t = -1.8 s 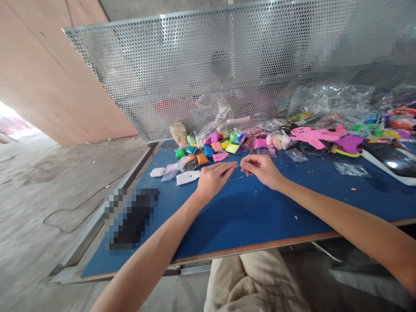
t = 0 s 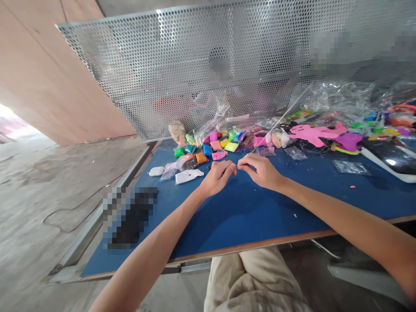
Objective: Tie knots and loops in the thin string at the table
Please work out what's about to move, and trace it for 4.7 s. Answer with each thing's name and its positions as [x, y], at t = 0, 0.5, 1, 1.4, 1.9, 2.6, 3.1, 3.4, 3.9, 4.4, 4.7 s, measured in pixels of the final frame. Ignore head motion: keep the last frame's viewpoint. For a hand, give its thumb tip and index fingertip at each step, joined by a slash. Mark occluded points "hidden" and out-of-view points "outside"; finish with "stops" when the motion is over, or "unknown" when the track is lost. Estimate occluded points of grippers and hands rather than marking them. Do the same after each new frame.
left hand: [235, 166]/[236, 177] [234, 166]/[231, 177] [234, 167]/[229, 177] [238, 169]/[237, 165] [233, 166]/[235, 163] [234, 166]/[234, 165] [234, 170]/[234, 171] [234, 171]/[236, 172] [232, 169]/[234, 172] [230, 168]/[232, 173] [229, 167]/[231, 174]
right hand: [241, 168]/[238, 170] [239, 169]/[237, 170] [239, 169]/[237, 170] [239, 163]/[240, 166] [239, 163]/[240, 169] [238, 165]/[239, 171] [237, 170]/[237, 170] [238, 170]/[238, 170] [247, 160]/[248, 150] [247, 169]/[242, 163] [248, 163]/[246, 165]

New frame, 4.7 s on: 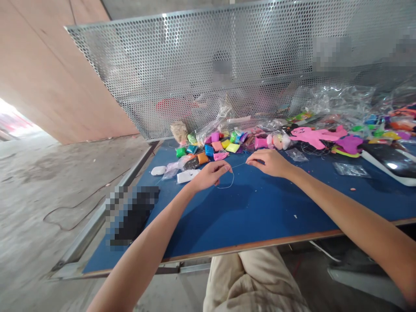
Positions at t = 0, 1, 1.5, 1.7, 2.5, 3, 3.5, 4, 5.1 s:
thin white string: [239, 165] [237, 164] [233, 164] [237, 163] [242, 167] [242, 166] [241, 166] [241, 166] [249, 171]
left hand: [231, 167]/[232, 174] [235, 168]/[236, 168] [229, 161]/[231, 161] [233, 166]/[236, 163] [234, 170]/[237, 167] [233, 168]/[235, 169] [235, 169]/[236, 170] [235, 170]/[237, 168] [241, 186]/[240, 183]
right hand: [249, 164]/[247, 165] [242, 170]/[237, 164] [240, 168]/[235, 168] [239, 167]/[234, 165] [242, 170]/[241, 171] [243, 168]/[242, 168] [240, 168]/[240, 171] [240, 168]/[240, 172] [245, 187]/[245, 187]

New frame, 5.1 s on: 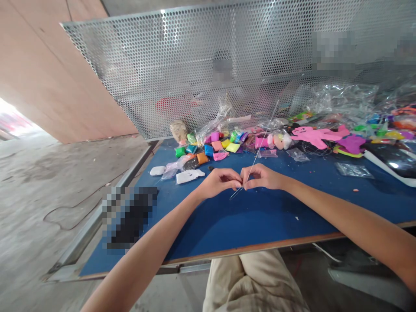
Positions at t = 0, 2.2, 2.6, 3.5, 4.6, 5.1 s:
thin white string: [250, 172] [246, 167] [245, 165] [239, 173] [237, 172] [238, 168]
right hand: [246, 188]/[246, 188] [243, 172]/[243, 173] [243, 169]/[242, 172] [240, 173]/[240, 177] [239, 173]/[239, 178] [242, 167]/[241, 166]

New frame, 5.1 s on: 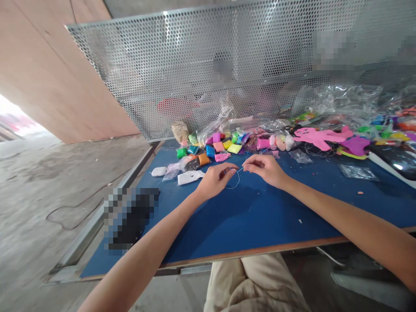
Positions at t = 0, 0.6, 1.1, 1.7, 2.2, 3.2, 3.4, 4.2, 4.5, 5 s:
thin white string: [240, 169] [247, 158] [248, 158] [245, 163] [248, 161] [245, 160] [245, 159] [242, 155] [241, 155] [239, 148]
left hand: [235, 171]/[239, 170] [221, 160]/[225, 157] [225, 162]/[227, 159] [238, 175]/[238, 166] [238, 176]/[240, 177] [235, 174]/[237, 177] [236, 173]/[237, 175] [235, 169]/[237, 172] [234, 168]/[236, 169] [233, 165]/[234, 164]
right hand: [245, 168]/[243, 168] [262, 146]/[260, 148] [260, 148]/[258, 150] [254, 155]/[252, 157] [260, 150]/[257, 150] [260, 152]/[254, 147] [259, 151]/[254, 148] [256, 153]/[258, 158] [255, 157]/[256, 160] [246, 166]/[247, 161]

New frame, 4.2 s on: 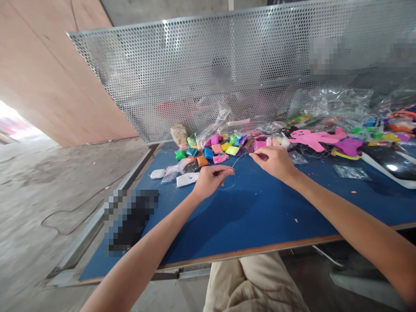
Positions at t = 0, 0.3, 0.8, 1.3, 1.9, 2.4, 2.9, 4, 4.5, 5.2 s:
thin white string: [239, 157] [238, 157] [236, 150] [237, 154] [237, 154] [237, 156] [235, 162] [231, 171] [238, 173] [234, 170]
left hand: [232, 171]/[234, 173] [231, 169]/[233, 171] [230, 166]/[231, 166] [230, 165]/[232, 164] [230, 165]/[232, 165] [233, 171]/[235, 168] [241, 180]/[238, 172] [231, 167]/[228, 161] [233, 172]/[232, 169] [229, 167]/[224, 167]
right hand: [252, 155]/[255, 160] [251, 159]/[252, 162] [243, 167]/[244, 163] [241, 169]/[242, 166] [239, 174]/[241, 169] [241, 175]/[242, 170] [240, 175]/[243, 171] [232, 179]/[229, 183] [243, 173]/[243, 180] [239, 174]/[241, 178]

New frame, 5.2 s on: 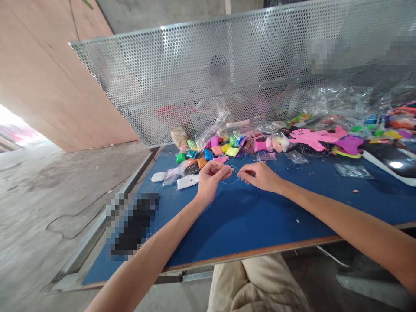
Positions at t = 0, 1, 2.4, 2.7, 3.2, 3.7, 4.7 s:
left hand: [229, 169]/[224, 168] [229, 168]/[226, 166] [229, 168]/[233, 173] [229, 167]/[233, 173] [225, 165]/[229, 170] [227, 167]/[228, 162] [234, 174]/[236, 176]
right hand: [239, 175]/[241, 180] [240, 177]/[237, 177] [238, 176]/[238, 175] [239, 170]/[238, 170] [236, 180]/[235, 176] [246, 166]/[243, 168] [245, 172]/[241, 174]

